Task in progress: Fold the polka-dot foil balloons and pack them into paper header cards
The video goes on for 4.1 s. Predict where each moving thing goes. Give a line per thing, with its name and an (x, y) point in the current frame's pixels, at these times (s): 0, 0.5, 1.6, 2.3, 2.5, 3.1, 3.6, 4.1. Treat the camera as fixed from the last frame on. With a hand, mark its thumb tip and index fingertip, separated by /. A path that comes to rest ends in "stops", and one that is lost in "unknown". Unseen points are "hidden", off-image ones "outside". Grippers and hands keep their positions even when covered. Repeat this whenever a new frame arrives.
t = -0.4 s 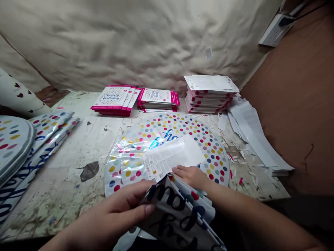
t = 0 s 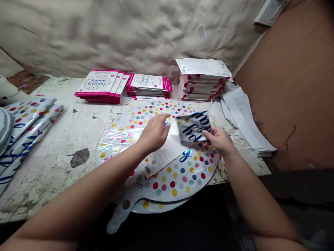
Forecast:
folded foil birthday balloon: (194, 128) (196, 133) (152, 137) hidden hidden hidden hidden hidden
white and pink paper header card sleeve: (163, 152) (164, 157) (151, 135) (165, 176) (164, 178) (171, 181) (173, 178) (162, 156)
left hand: (172, 130)/(175, 127) (184, 137)/(181, 137) (147, 151)/(114, 112) (153, 165)/(151, 171) (154, 167)/(152, 172) (155, 163)/(155, 166) (159, 164)/(158, 169) (161, 189)/(169, 195)
right hand: (199, 135)/(201, 135) (200, 136)/(201, 137) (162, 144)/(169, 123) (158, 159)/(155, 160) (158, 157)/(156, 160) (163, 154)/(160, 157) (165, 154)/(162, 155) (232, 126)/(231, 130)

